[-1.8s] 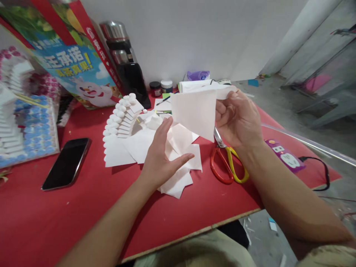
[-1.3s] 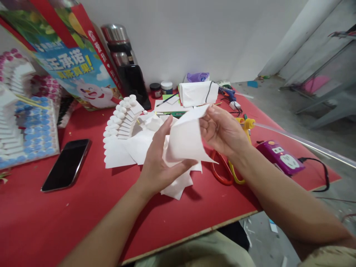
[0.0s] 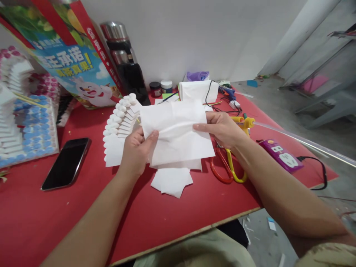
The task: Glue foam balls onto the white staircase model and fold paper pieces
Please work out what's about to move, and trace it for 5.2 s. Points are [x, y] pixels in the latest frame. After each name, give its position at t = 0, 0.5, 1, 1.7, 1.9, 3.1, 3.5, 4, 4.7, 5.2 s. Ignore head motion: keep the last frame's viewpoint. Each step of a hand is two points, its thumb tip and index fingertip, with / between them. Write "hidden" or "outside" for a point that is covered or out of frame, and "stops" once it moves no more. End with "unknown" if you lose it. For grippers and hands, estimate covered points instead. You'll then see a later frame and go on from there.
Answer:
white tissue sheet: [177, 132] [181, 131] [188, 142] [193, 145] [190, 142] [181, 137] [180, 136] [185, 142] [187, 145] [188, 160]
left hand: [161, 131]/[160, 124] [160, 135]/[161, 123] [156, 138]/[160, 139] [159, 145]/[169, 141] [169, 141]/[168, 140] [172, 143]/[168, 135] [170, 139]/[169, 134] [169, 147]/[171, 143] [174, 146]/[174, 144] [184, 172]/[193, 163]
right hand: [194, 129]/[191, 125] [201, 125]/[198, 120] [207, 121]/[205, 123] [209, 113]/[208, 120] [200, 125]/[203, 119] [198, 132]/[194, 123] [200, 135]/[191, 127] [209, 135]/[204, 131] [206, 133]/[205, 137] [203, 143]/[205, 150]

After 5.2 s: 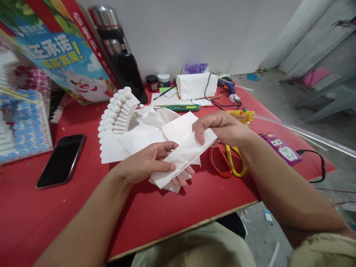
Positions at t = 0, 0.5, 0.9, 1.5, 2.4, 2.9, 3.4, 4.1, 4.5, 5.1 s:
white tissue sheet: [185, 156] [184, 156] [177, 145] [179, 136] [169, 125] [177, 128] [178, 130] [170, 141] [145, 127] [149, 128]
red and yellow scissors: [225, 154] [225, 154] [225, 154] [225, 154] [221, 157] [217, 159] [212, 157] [210, 153] [224, 148] [223, 156]
left hand: [181, 168]/[190, 159] [188, 152]/[198, 169] [188, 145]/[189, 149] [185, 148]/[184, 148] [174, 132]/[175, 138] [182, 137]/[181, 143] [183, 139]/[181, 145] [183, 138]/[182, 146] [151, 120]/[144, 106] [165, 132]/[142, 101]
right hand: [200, 138]/[203, 144] [198, 136]/[200, 140] [182, 131]/[185, 123] [209, 136]/[215, 131] unknown

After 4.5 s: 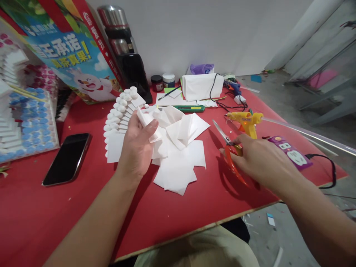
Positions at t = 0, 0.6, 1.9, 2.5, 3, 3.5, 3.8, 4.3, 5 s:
red and yellow scissors: [231, 150] [232, 160] stops
white tissue sheet: hidden hidden hidden [177, 131] [179, 134] [197, 103] [210, 80] [177, 122] [172, 125]
white tissue sheet: hidden hidden hidden [179, 137] [183, 147] [170, 124] [173, 110] stops
left hand: [159, 120]/[151, 106] [171, 133]/[150, 101] [190, 152]/[174, 111] [171, 131]/[175, 128] [175, 143]/[178, 134] [156, 127]/[150, 113] [166, 132]/[142, 100] [167, 126]/[163, 113] [159, 126]/[160, 117]
right hand: [229, 149]/[236, 151] [186, 149]/[190, 148] unknown

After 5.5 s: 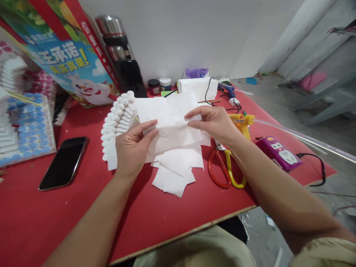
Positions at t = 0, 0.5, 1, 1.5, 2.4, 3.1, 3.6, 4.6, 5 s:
white tissue sheet: [171, 125] [171, 126] [172, 127] [173, 129] [175, 135] [176, 137] [175, 148] [182, 144] [180, 134]
left hand: [157, 130]/[154, 120] [157, 130]/[157, 121] [155, 129]/[157, 123] [155, 128]/[159, 124] [151, 125]/[148, 124] [170, 139]/[158, 117] [174, 142]/[176, 135] [176, 144]/[174, 142] [168, 139]/[166, 132]
right hand: [189, 124]/[186, 119] [190, 121]/[189, 117] [190, 120]/[189, 117] [192, 117]/[192, 116] [194, 115]/[193, 114] [186, 127]/[194, 123] [183, 135]/[183, 128] [189, 130]/[192, 118] [191, 126]/[187, 107]

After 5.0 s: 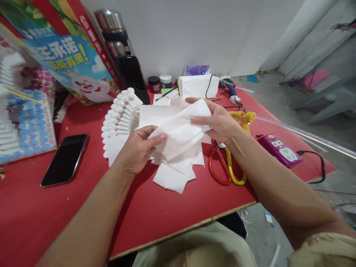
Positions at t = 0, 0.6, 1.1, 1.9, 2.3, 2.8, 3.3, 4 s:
white tissue sheet: [180, 131] [173, 128] [173, 130] [175, 129] [179, 137] [182, 136] [178, 137] [173, 152]
left hand: [169, 136]/[167, 129] [159, 125]/[156, 120] [163, 128]/[157, 121] [165, 133]/[164, 132] [161, 140]/[165, 138] [153, 138]/[168, 139] [173, 143]/[173, 129] [183, 154]/[179, 159]
right hand: [191, 123]/[187, 104] [188, 124]/[183, 122] [191, 117]/[186, 121] [193, 133]/[190, 133] [201, 129]/[192, 128] [202, 123]/[198, 125] unknown

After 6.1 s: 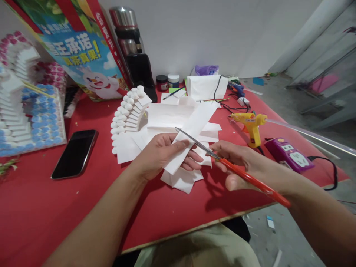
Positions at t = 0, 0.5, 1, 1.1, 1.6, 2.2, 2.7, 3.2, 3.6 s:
red and yellow scissors: [228, 164] [226, 162] [235, 152] [235, 151] [230, 153] [232, 155] stops
white tissue sheet: [189, 136] [189, 137] [178, 150] [180, 153] [188, 153] [188, 153] [188, 153] hidden hidden
white tissue sheet: [171, 121] [171, 121] [171, 121] [171, 121] [171, 121] [199, 100] [181, 107] [188, 140] [188, 133]
left hand: [193, 141]/[197, 149] [194, 141]/[195, 149] [191, 139]/[194, 142] [190, 137]/[194, 133] [157, 122]/[146, 108] [187, 143]/[183, 124] [155, 110]/[168, 106] [174, 133]/[174, 124] [175, 130]/[171, 126]
right hand: [218, 184]/[213, 164] [214, 177]/[210, 160] [220, 154]/[227, 152] [226, 148]/[233, 147] [212, 141]/[228, 142] [202, 98]/[210, 104] [204, 100]/[205, 110] [201, 118]/[195, 123] [199, 136]/[195, 130]

